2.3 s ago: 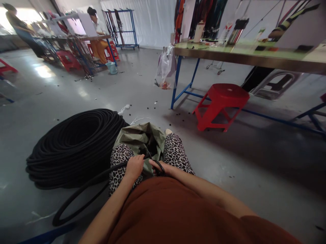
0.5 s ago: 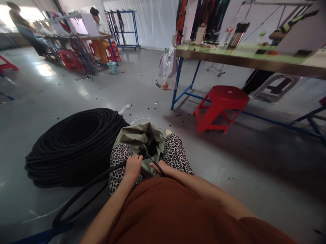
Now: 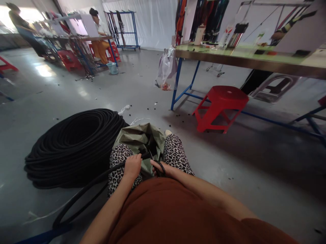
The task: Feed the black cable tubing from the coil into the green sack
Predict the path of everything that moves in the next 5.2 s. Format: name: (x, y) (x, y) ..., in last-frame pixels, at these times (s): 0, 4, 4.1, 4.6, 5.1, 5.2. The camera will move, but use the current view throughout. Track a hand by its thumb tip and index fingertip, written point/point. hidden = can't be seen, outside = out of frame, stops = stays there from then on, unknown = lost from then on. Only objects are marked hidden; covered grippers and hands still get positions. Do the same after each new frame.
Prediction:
black cable tubing: (117, 167) (114, 173) (114, 172) (117, 171) stops
left hand: (141, 159)/(141, 156) (138, 153)/(137, 149) (138, 154)/(137, 150) (139, 155)/(140, 152) (142, 156)/(143, 152) (143, 157)/(143, 152)

